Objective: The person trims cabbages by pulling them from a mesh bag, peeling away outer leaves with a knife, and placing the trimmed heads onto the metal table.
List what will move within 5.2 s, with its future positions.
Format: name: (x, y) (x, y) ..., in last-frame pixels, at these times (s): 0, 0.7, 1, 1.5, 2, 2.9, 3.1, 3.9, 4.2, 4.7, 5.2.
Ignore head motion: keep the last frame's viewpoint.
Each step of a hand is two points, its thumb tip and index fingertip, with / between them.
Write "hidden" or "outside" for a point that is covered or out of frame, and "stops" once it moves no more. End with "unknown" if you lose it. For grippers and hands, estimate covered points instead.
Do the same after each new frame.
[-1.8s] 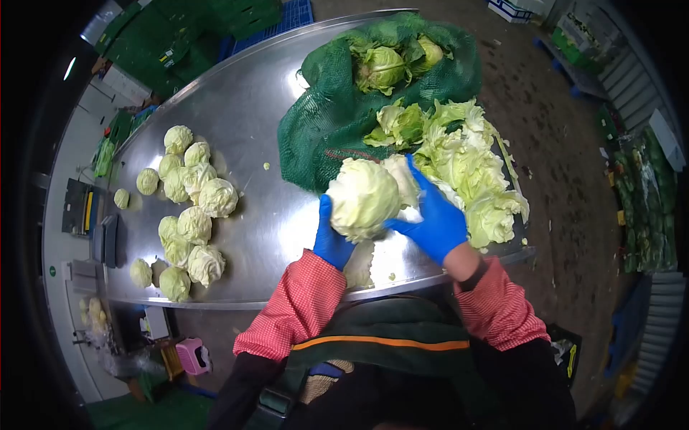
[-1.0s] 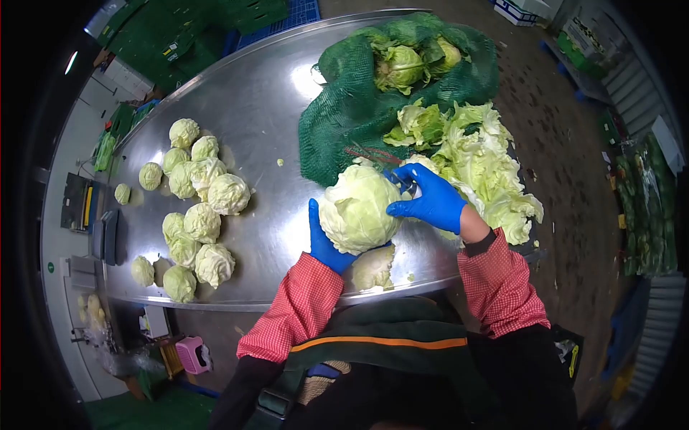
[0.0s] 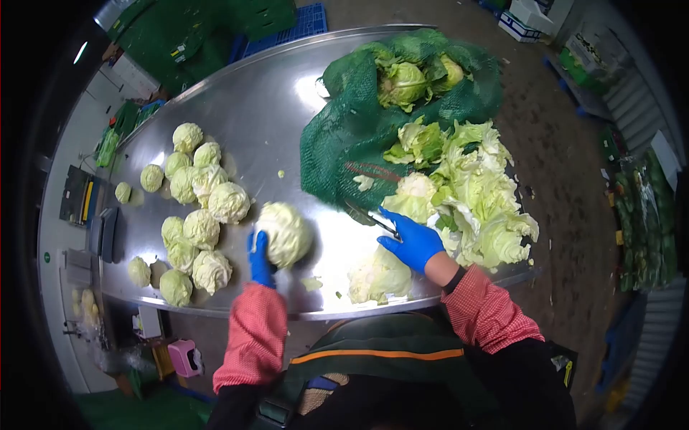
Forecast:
pale trimmed cabbage: (282, 234) (237, 266) stops
leafy green cabbage: (403, 84) (403, 84) (403, 82) (428, 107) (407, 209) (447, 210) (453, 213) (428, 221) (401, 240) (425, 241) (435, 242)
curved knife: (377, 220) (477, 146) hidden hidden hidden hidden hidden (447, 188) (481, 188) (466, 199) (456, 218)
left hand: (261, 233)/(263, 222) (408, 106)/(403, 104) (381, 72)/(374, 80) (428, 104)/(409, 82) (411, 221)/(392, 179) (466, 228)/(433, 181) (473, 229)/(445, 181) (432, 223)/(410, 194) (389, 247)/(377, 216) (413, 241)/(392, 230) (441, 246)/(435, 208)
right hand: (381, 242)/(385, 208) (474, 152)/(473, 138) (427, 84)/(438, 74) (449, 114)/(436, 124) (440, 213)/(438, 219) (463, 243)/(465, 241) (469, 243)/(469, 242) (453, 212)/(455, 198) (471, 202)/(471, 204) (449, 206)/(466, 189) (450, 253)/(461, 230)

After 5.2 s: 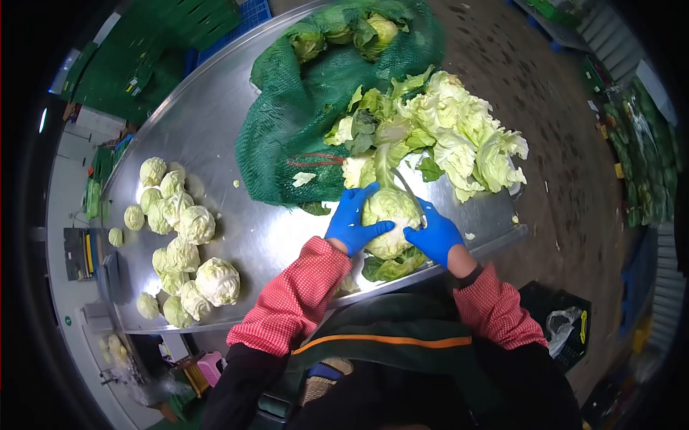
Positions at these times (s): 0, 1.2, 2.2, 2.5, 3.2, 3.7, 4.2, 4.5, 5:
leafy green cabbage: (391, 220) (385, 219) (362, 232) (367, 224) (371, 239) (352, 201) (382, 205) (377, 212) (376, 223)
curved knife: (408, 191) (400, 196) (402, 200) (388, 218) (380, 198) (374, 182) (426, 204) (418, 188) (407, 169)
left hand: (391, 227)/(377, 187) (389, 239)/(367, 183) (359, 233)/(338, 202) (368, 218)/(344, 196) (376, 254)/(343, 194) (345, 221)/(328, 218) (392, 225)/(359, 173) (382, 238)/(350, 190) (380, 255)/(348, 209)
right hand: (406, 231)/(418, 202) (396, 228)/(408, 201) (406, 213)/(408, 196) (413, 229)/(417, 228) (381, 191)/(386, 177) (366, 215)/(384, 176) (426, 218)/(428, 208) (426, 206)/(429, 199) (416, 185)/(418, 183)

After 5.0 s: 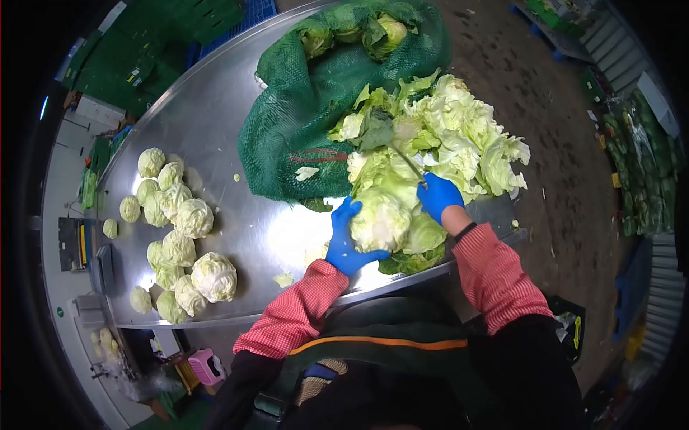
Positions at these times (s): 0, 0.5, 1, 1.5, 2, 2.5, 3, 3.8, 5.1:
leafy green cabbage: (380, 221) (369, 211) (388, 220) (376, 216) (380, 215) (375, 225) (376, 224) (373, 229) (366, 213)
curved knife: (412, 169) (423, 202) (380, 188) (401, 170) (422, 154) (382, 190) (357, 189) hidden (391, 217)
left hand: (382, 254)/(352, 207) (379, 234)/(341, 195) (390, 247)/(373, 188) (391, 243)/(345, 199) (387, 237)/(350, 190) (382, 255)/(348, 199) (384, 253)/(353, 195) (379, 260)/(347, 207) (373, 223)/(343, 181)
right hand: (420, 186)/(422, 184) (415, 232)/(429, 203) (395, 215)/(389, 186) (383, 209)/(382, 182) (431, 178)/(435, 175) (374, 208)/(378, 187) (377, 214)/(376, 191) (375, 201)/(378, 173) (412, 240)/(412, 231)

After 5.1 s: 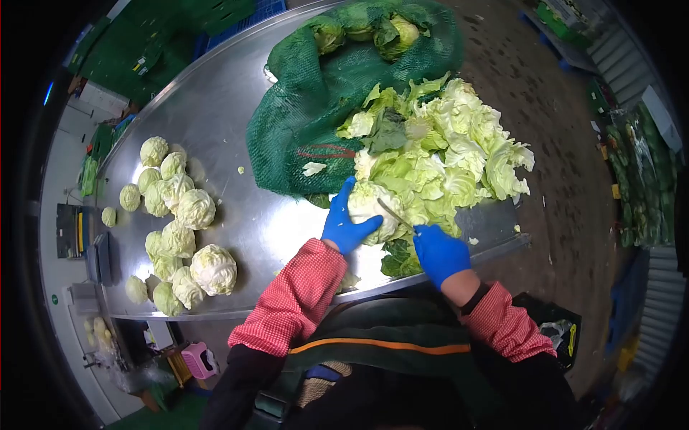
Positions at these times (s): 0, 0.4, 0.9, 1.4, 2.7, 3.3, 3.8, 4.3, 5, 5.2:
leafy green cabbage: (372, 211) (379, 213) (358, 222) (369, 219) (367, 195) (379, 196) (386, 186) (374, 215) (375, 205) (365, 208)
curved knife: (398, 216) (400, 210) (402, 204) (403, 197) (413, 221) (384, 196) hidden hidden (405, 186) (393, 164)
left hand: (380, 222)/(351, 178) (385, 230)/(353, 183) (365, 243)/(329, 200) (375, 237)/(338, 192) (301, 190)/(315, 169) (388, 208)/(356, 162) (394, 210)/(356, 171) (383, 244)/(350, 196) (387, 216)/(355, 176) (373, 225)/(346, 182)
right hand: (418, 239)/(418, 230) (416, 210)/(422, 199) (383, 199)/(406, 174) (402, 232)/(411, 204) (409, 180)/(384, 205) (407, 217)/(410, 214) (416, 185)/(419, 186) (385, 178)/(397, 169) (402, 217)/(414, 199) (388, 204)/(405, 169)

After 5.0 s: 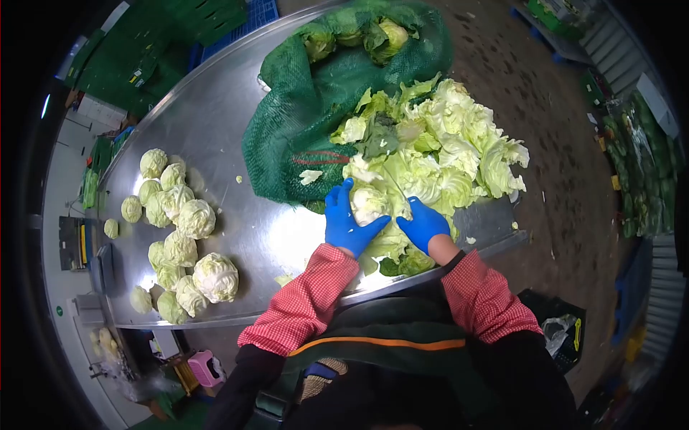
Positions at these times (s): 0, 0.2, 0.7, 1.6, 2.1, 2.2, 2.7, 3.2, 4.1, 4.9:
leafy green cabbage: (369, 209) (359, 212) (332, 220) (359, 202) (358, 208) (359, 215) (356, 221) (353, 217) (345, 210) (369, 228)
curved knife: (399, 188) (385, 167) (380, 179) (371, 199) (373, 183) (361, 173) (361, 197) (369, 197) (388, 197) (379, 176)
left hand: (382, 220)/(348, 181) (368, 229)/(340, 187) (307, 231)/(322, 207) (374, 220)/(331, 183) (375, 227)/(332, 187) (373, 235)/(332, 194) (372, 245)/(330, 208) (360, 232)/(331, 194) (324, 215)/(326, 192) (344, 224)/(361, 201)
right hand: (397, 219)/(409, 201) (382, 208)/(397, 172) (406, 175)/(415, 165) (400, 214)/(401, 211) (376, 196)/(386, 189) (372, 188)/(382, 174) (361, 221)/(382, 180) (372, 221)/(388, 194) (388, 209)/(387, 196) (383, 229)/(393, 206)

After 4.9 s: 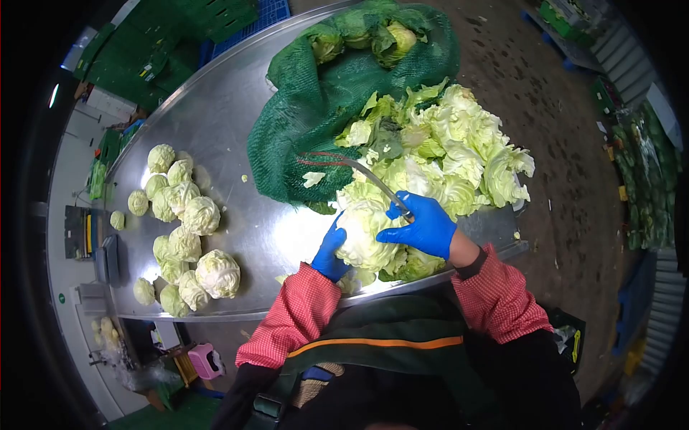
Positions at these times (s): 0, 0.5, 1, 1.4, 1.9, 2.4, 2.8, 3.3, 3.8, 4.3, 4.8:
leafy green cabbage: (367, 234) (353, 218) (362, 215) (355, 225) (364, 236) (369, 231) (361, 228) (363, 212) (365, 205) (361, 218) (372, 238)
curved knife: (379, 184) (422, 162) (396, 178) (426, 159) (433, 147) (398, 181) (414, 185) (390, 188) (377, 194) (383, 192) (382, 187)
left hand: (342, 230)/(361, 206) (311, 215)/(344, 200) (353, 243)/(342, 198) (325, 238)/(344, 199) (336, 249)/(354, 196) (341, 259)/(348, 190) (330, 254)/(343, 183) (374, 232)/(339, 189) (378, 212)/(339, 185) (373, 236)/(336, 196) (380, 261)/(354, 213)
right hand: (380, 237)/(391, 213) (410, 197)/(414, 186) (393, 214)/(393, 198) (412, 198)/(424, 166) (416, 193)/(437, 166) (402, 226)/(397, 203) (425, 209)/(410, 190) (395, 220)/(397, 204) (401, 211)/(402, 206) (387, 209)/(398, 202) (391, 210)/(399, 204)

